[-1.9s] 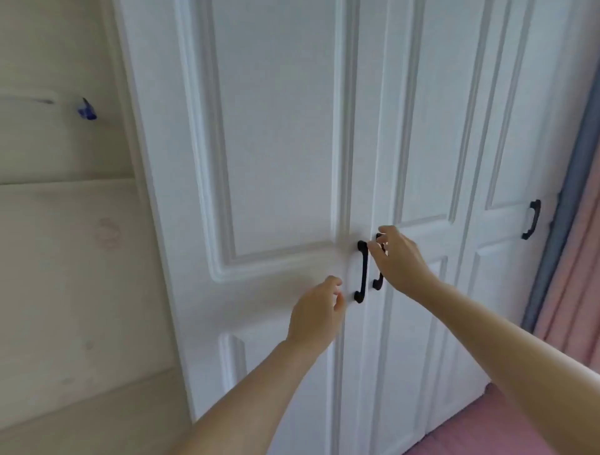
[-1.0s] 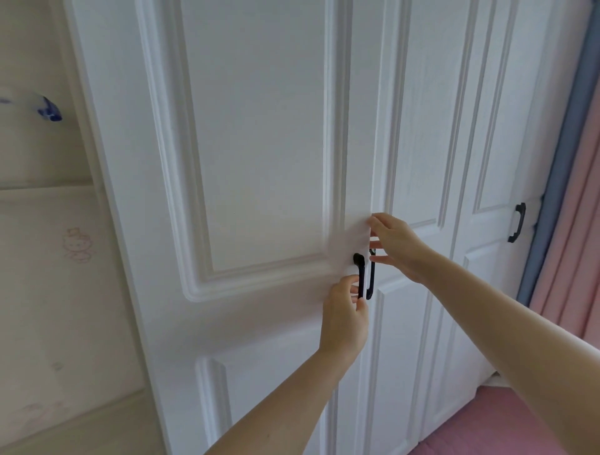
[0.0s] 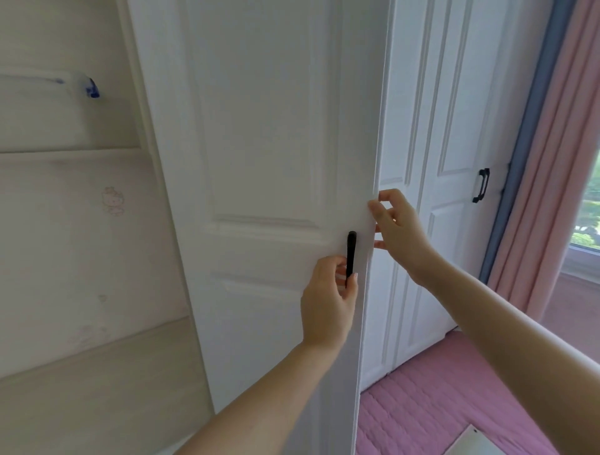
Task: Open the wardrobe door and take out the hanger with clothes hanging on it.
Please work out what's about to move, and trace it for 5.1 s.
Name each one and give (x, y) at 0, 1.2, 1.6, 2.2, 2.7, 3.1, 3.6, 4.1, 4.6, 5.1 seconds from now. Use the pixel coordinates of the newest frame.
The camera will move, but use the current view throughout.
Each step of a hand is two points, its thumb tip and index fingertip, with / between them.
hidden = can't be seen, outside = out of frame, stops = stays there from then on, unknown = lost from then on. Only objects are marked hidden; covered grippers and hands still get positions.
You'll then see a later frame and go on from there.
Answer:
white wardrobe door with black handle: (272, 202) (202, 253) (202, 252) (45, 199) stops
dark gray shirt on pink hanger: hidden (224, 353) (224, 353) (224, 353) (224, 353) (224, 353) (224, 353) (250, 257) (270, 249) (268, 238)
left hand: (353, 272)/(348, 264) (90, 392)/(92, 359) (101, 399)/(102, 352) outside/(199, 410) (269, 307)/(263, 290) (241, 241)/(242, 238) (223, 218)/(221, 211) (225, 218)/(231, 221) (232, 204)/(238, 203) (231, 193)/(236, 189)
right hand: (371, 200)/(367, 201) (79, 325)/(111, 262) (105, 333)/(137, 273) (284, 356)/(277, 320) (318, 300)/(311, 284) (281, 242)/(280, 233) (255, 219)/(253, 216) (240, 218)/(236, 219) (266, 214)/(257, 214) (266, 199)/(257, 195)

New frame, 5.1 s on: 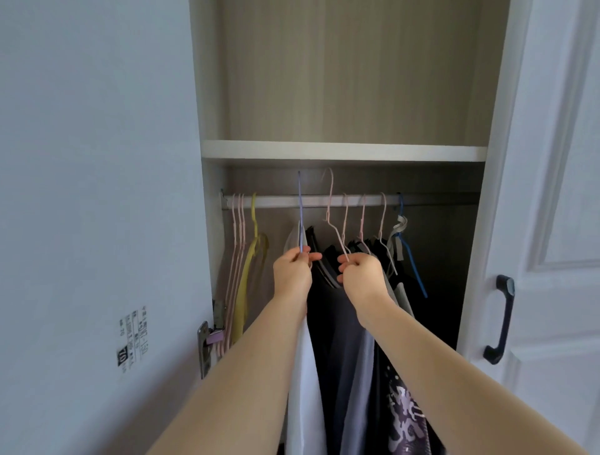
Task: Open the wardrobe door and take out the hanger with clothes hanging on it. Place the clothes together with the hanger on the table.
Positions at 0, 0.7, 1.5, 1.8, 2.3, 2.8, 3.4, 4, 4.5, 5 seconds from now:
white printed T-shirt on blue hanger: (305, 389) outside hidden hidden hidden hidden hidden hidden hidden hidden
dark gray shirt on pink hanger: (345, 366) outside hidden hidden hidden hidden hidden hidden hidden hidden
left hand: (301, 254)/(310, 248) (337, 355)/(341, 339) unknown
right hand: (353, 270)/(339, 260) (390, 356)/(364, 348) unknown

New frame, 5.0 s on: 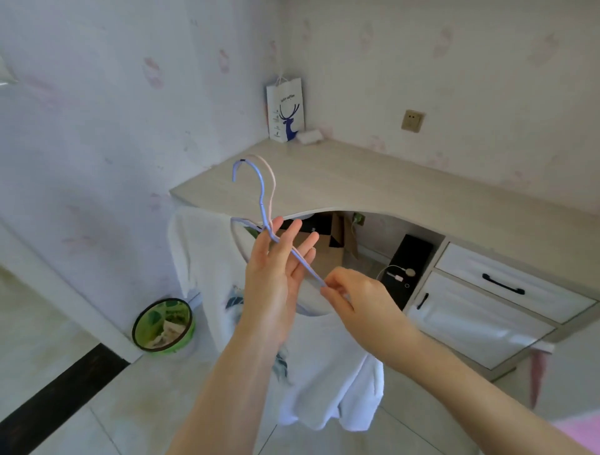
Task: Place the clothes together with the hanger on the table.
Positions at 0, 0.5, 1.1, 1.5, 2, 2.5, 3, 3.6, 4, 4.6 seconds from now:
white printed T-shirt on blue hanger: (300, 347) (269, 283) (284, 229) (270, 197) (264, 179) (275, 176) (278, 201) (279, 211) stops
left hand: (297, 232)/(287, 216) (257, 176)/(272, 187) (245, 156)/(237, 173) (230, 126)/(227, 130) (233, 104)/(233, 101) (246, 108)/(247, 107) (251, 141)/(253, 140) (254, 151)/(256, 149) stops
right hand: (321, 286)/(326, 292) (313, 194)/(314, 202) (312, 153)/(313, 156) (298, 122)/(297, 124) (293, 103)/(292, 103) (295, 101)/(293, 103) (295, 137)/(293, 138) (295, 146)/(295, 149) (293, 147)/(294, 149) (295, 147)/(296, 142)

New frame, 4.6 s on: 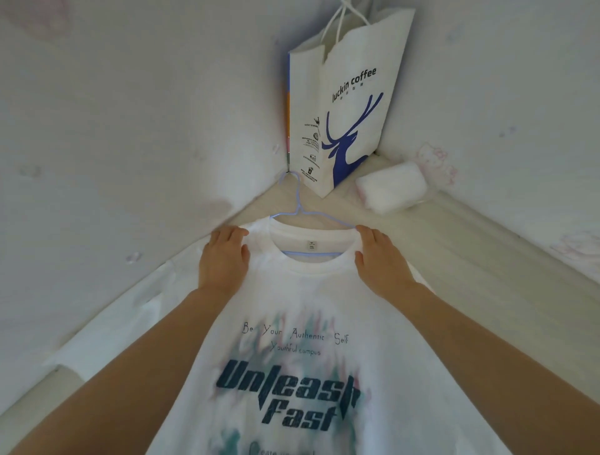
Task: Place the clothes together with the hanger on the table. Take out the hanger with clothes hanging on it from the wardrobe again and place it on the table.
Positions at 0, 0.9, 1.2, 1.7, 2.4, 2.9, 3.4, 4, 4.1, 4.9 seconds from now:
white printed T-shirt on blue hanger: (291, 385) (272, 373) (272, 373) (272, 373) (272, 373) hidden hidden hidden hidden hidden
left hand: (238, 252)/(242, 238) outside outside unknown
right hand: (359, 251)/(361, 227) outside outside unknown

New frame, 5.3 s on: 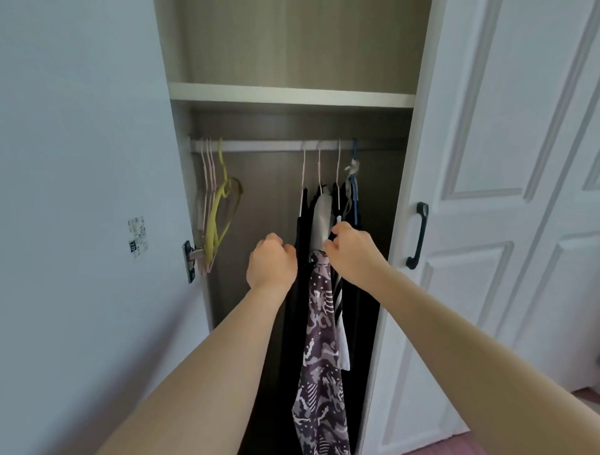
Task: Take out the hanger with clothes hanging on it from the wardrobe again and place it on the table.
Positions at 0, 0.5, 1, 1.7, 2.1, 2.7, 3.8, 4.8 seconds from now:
black top on pink hanger: (293, 328) (294, 306) (283, 296) (282, 301) (284, 315) (295, 397) outside hidden
gray and camouflage top on pink hanger: (321, 338) (318, 317) (324, 302) (314, 298) (318, 321) (343, 381) outside hidden
left hand: (283, 244)/(280, 243) (297, 235)/(292, 236) (283, 224)/(284, 218) (273, 210)/(274, 210) (274, 210)/(274, 210) (279, 260)/(280, 256) unknown
right hand: (329, 239)/(333, 236) (314, 221)/(324, 218) (322, 216)/(327, 216) (314, 201)/(313, 204) (321, 233)/(319, 240) (345, 264)/(348, 280) unknown

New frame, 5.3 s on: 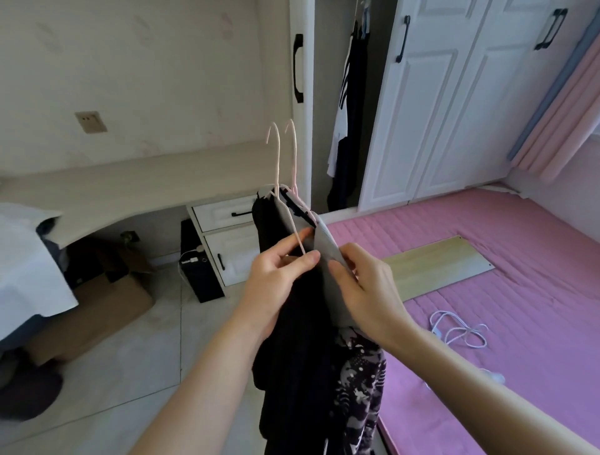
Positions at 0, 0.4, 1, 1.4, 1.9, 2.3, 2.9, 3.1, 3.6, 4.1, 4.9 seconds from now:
black top on pink hanger: (298, 352) (312, 365) (306, 388) (231, 401) (51, 404) outside outside outside outside outside outside
gray and camouflage top on pink hanger: (356, 352) (382, 371) (381, 369) (304, 360) (143, 365) (14, 346) outside outside outside outside outside
left hand: (318, 254)/(317, 230) (294, 250)/(306, 247) (187, 282)/(203, 265) (121, 305)/(132, 286) outside outside outside outside outside outside outside
right hand: (331, 260)/(337, 274) (309, 271)/(331, 288) (278, 317)/(290, 320) (203, 310)/(219, 318) (12, 325)/(33, 316) outside outside outside outside outside outside

